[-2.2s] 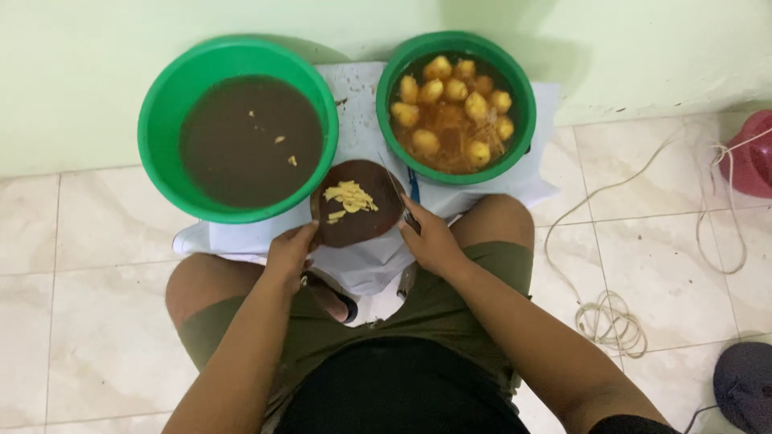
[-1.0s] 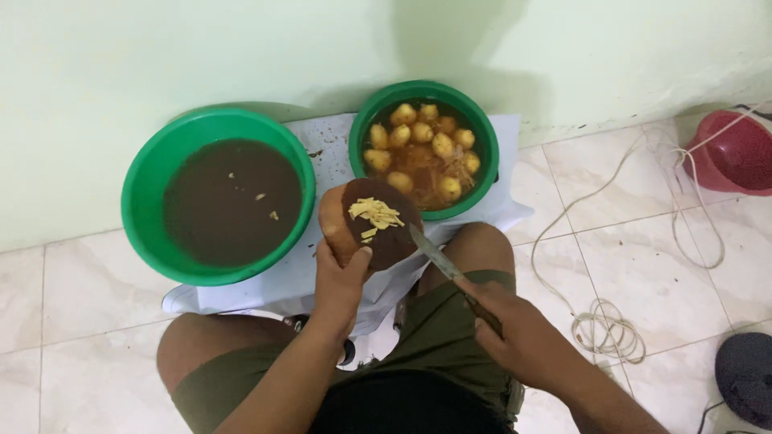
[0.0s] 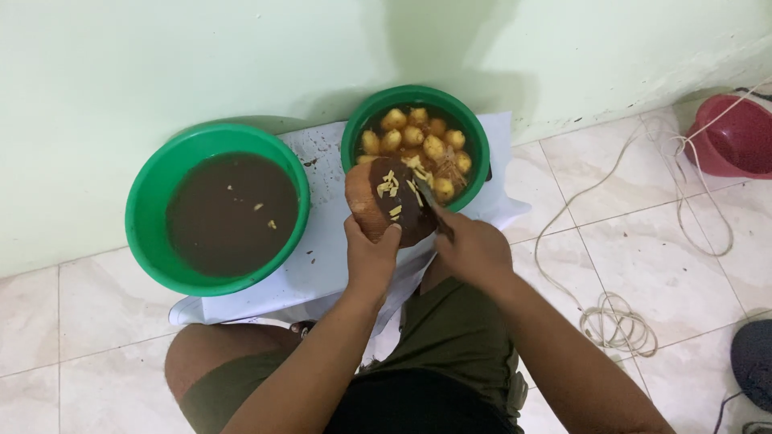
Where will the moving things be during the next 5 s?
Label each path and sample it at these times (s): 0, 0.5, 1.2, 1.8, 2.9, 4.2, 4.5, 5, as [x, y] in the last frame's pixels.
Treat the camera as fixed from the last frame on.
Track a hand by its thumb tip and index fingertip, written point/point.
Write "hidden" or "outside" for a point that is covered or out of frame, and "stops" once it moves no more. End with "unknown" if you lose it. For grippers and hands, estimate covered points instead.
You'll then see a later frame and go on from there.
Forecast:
round wooden chopping block: [390, 201] [373, 195] [375, 200] [367, 197] [378, 198] [369, 209] [347, 228] [331, 277]
wooden-handled knife: [434, 209] [435, 240] [444, 206] [430, 223] [414, 240] [441, 209] [449, 231] [472, 277]
pile of thin potato strips: [393, 188] [377, 183] [375, 187] [366, 184] [369, 187] [417, 176] hidden hidden
left hand: [392, 222]/[367, 210] [378, 217]/[354, 206] [375, 221]/[351, 209] [376, 216]/[356, 207] [379, 222]/[363, 209] [367, 233]/[348, 216] [343, 257]/[325, 240] [311, 316]/[310, 291]
right hand: [442, 238]/[438, 209] [459, 275]/[441, 232] [449, 234]/[445, 206] [451, 250]/[429, 218] [444, 263]/[413, 236] [456, 235]/[441, 203] [463, 235]/[451, 218] [493, 287]/[471, 275]

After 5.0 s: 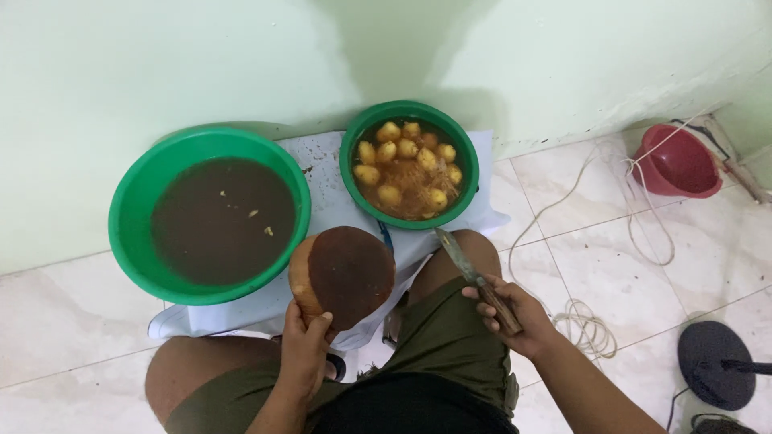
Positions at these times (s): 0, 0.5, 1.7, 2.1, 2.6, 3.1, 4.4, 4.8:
round wooden chopping block: [343, 277] [333, 275] [347, 258] stops
wooden-handled knife: [475, 278] [446, 244] [369, 254] [369, 254] [369, 254] [369, 254] [382, 252] [378, 240]
left hand: [323, 317]/[317, 292] [321, 309]/[316, 291] [324, 314]/[303, 285] [344, 309]/[328, 275] [341, 314]/[330, 274] [342, 303]/[333, 268] [348, 314]/[338, 277] [348, 315]/[340, 278]
right hand: [500, 287]/[477, 276] [451, 274]/[443, 243] [478, 291]/[475, 279] [487, 242]/[500, 229] [472, 200]/[483, 182] [474, 228]/[481, 223] [394, 271]/[401, 255] [398, 257]/[394, 237]

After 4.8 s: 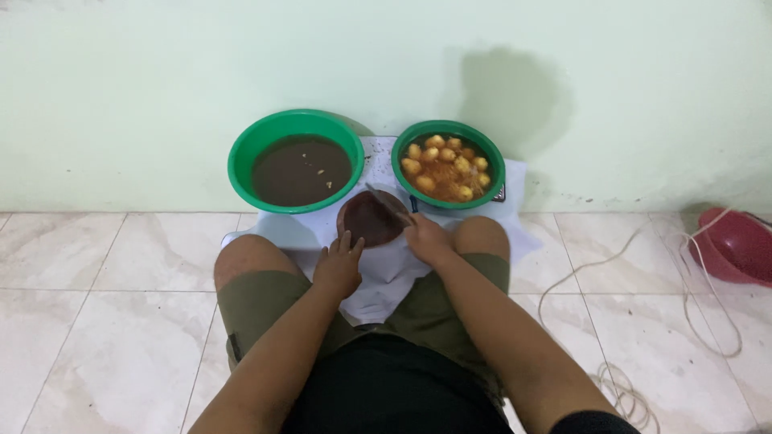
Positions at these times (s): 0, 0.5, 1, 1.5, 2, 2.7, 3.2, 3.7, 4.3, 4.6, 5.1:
wooden-handled knife: [397, 212] [486, 175] [482, 153] [459, 142] [460, 145] [465, 142] [465, 142] [462, 155] [479, 164] [415, 223] [376, 248]
peeled potato: [425, 184] [425, 184] [425, 184] [425, 180] [425, 176] [421, 168] [411, 171] [397, 179] [368, 216] [365, 217] [357, 219]
left hand: [357, 272]/[358, 241] [357, 263]/[364, 234] [405, 238]/[412, 220] [426, 208]/[428, 202] [423, 193]/[423, 173] [428, 175]/[420, 177] [411, 172]/[413, 177] [404, 185]/[405, 186] [369, 230]/[364, 202] [364, 231]/[358, 210] [358, 235]/[353, 216]
right hand: [410, 228]/[411, 217] [487, 196]/[483, 197] [490, 177]/[479, 169] [472, 161]/[464, 162] [472, 162]/[461, 163] [475, 159]/[464, 162] [474, 154]/[465, 159] [470, 166]/[467, 169] [474, 173]/[465, 181] [414, 231]/[417, 209] [384, 272]/[381, 246]

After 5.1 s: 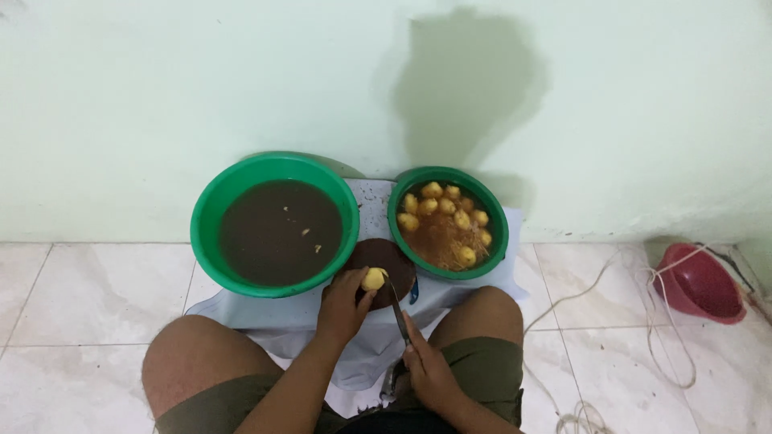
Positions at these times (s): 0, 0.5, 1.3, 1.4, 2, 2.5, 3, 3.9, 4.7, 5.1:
wooden-handled knife: [401, 321] [385, 308] [384, 303] [384, 301] [389, 306] [482, 309] [472, 305] [461, 310] [393, 307] [391, 309]
peeled potato half: hidden hidden hidden hidden [388, 275] [402, 277] [433, 240] stops
left hand: [372, 294]/[365, 271] [368, 294]/[365, 270] [367, 292]/[364, 268] [367, 291]/[364, 269] [370, 293]/[366, 270] [395, 284]/[399, 270] [421, 272]/[416, 240] [370, 285]/[363, 272] [374, 297]/[370, 277] [373, 296]/[368, 278]
right hand: [409, 349]/[404, 314] [392, 343]/[387, 306] [387, 341]/[387, 302] [386, 335]/[385, 298] [397, 324]/[392, 295] [489, 323]/[484, 293] [478, 318]/[475, 288] [467, 323]/[460, 291] [398, 344]/[394, 305] [391, 348]/[393, 308]

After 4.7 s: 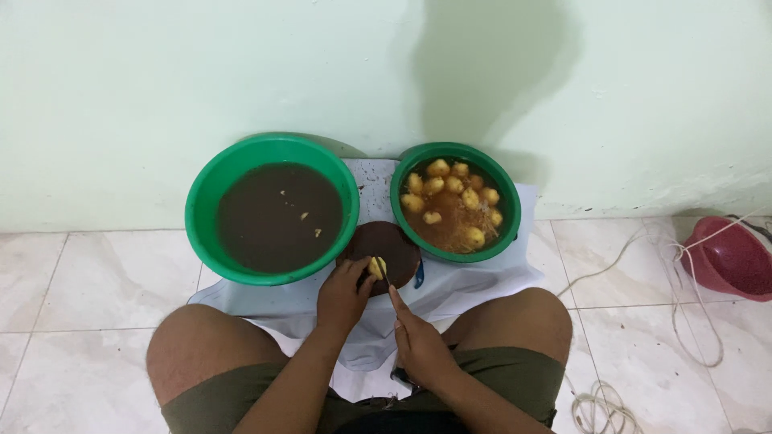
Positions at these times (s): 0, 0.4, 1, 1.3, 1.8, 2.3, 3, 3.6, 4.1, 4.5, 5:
wooden-handled knife: [391, 289] [388, 291] [383, 285] [394, 290] [503, 299] [498, 298] [499, 296] [435, 285] [411, 267] [406, 268] [410, 277]
peeled potato half: [432, 217] [432, 217] [432, 217] [432, 217] [432, 217] [434, 216] [438, 214] [397, 246] stops
left hand: [372, 280]/[367, 260] [371, 279]/[365, 262] [369, 278]/[363, 261] [375, 281]/[366, 254] [378, 264]/[382, 248] [430, 247]/[430, 229] [431, 223]/[433, 198] [393, 260]/[387, 243] [389, 253]/[385, 248] [387, 254]/[384, 251] [388, 257]/[387, 244]
right hand: [397, 326]/[391, 287] [391, 330]/[390, 290] [390, 316]/[387, 280] [404, 322]/[397, 284] [509, 314]/[509, 281] [507, 313]/[506, 279] [507, 308]/[505, 277] [439, 307]/[434, 270] [417, 301]/[413, 265] [407, 305]/[409, 267] [419, 309]/[414, 274]

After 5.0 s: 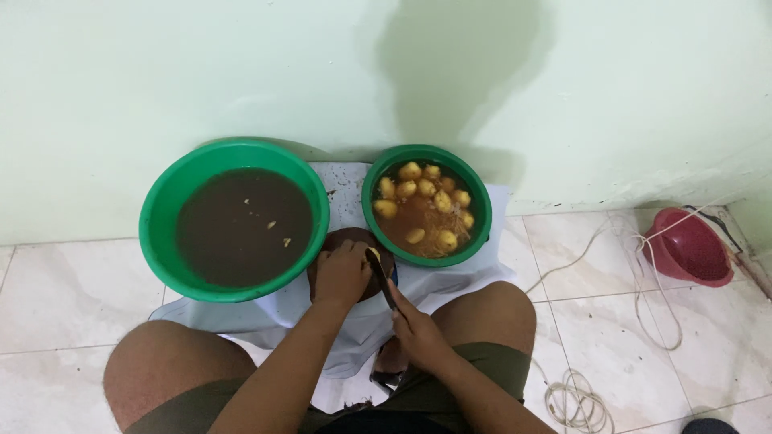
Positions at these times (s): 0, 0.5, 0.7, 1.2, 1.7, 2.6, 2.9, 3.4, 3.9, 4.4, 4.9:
wooden-handled knife: [386, 287] [476, 315] [477, 314] [481, 311] [489, 307] [472, 305] [433, 303] [399, 296] [392, 296] stops
peeled potato half: [372, 256] [393, 253] [396, 233] [405, 227] stops
peeled potato wedge: hidden hidden hidden hidden [385, 251] [427, 214] stops
left hand: [364, 265]/[363, 251] [384, 252]/[384, 247] [400, 248]/[389, 215] [373, 262]/[376, 256] [382, 253]/[381, 244] [371, 287]/[358, 261] [364, 284]/[368, 267] [371, 284]/[361, 264] stops
right hand: [395, 319]/[390, 284] [488, 325]/[478, 292] [489, 323]/[478, 292] [494, 321]/[483, 289] [499, 317]/[495, 284] [480, 318]/[479, 280] [441, 328]/[436, 293] [405, 331]/[399, 293] [405, 334]/[394, 297] stops

